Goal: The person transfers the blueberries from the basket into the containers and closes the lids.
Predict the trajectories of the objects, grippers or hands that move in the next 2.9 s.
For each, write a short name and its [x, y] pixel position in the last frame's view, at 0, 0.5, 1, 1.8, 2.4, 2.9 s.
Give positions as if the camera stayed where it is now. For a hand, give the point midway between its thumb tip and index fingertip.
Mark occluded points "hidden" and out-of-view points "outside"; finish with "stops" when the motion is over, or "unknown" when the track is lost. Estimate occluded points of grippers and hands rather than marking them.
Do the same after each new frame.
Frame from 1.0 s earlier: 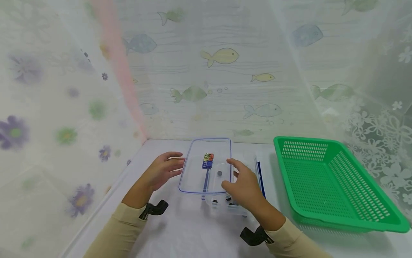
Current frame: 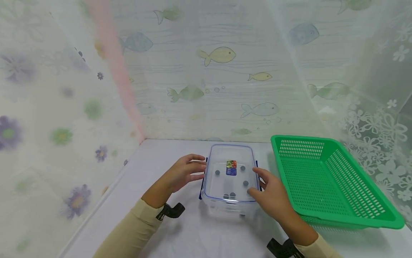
right hand: [249, 178] [250, 178] [253, 172] [253, 171] [252, 175] [254, 171]

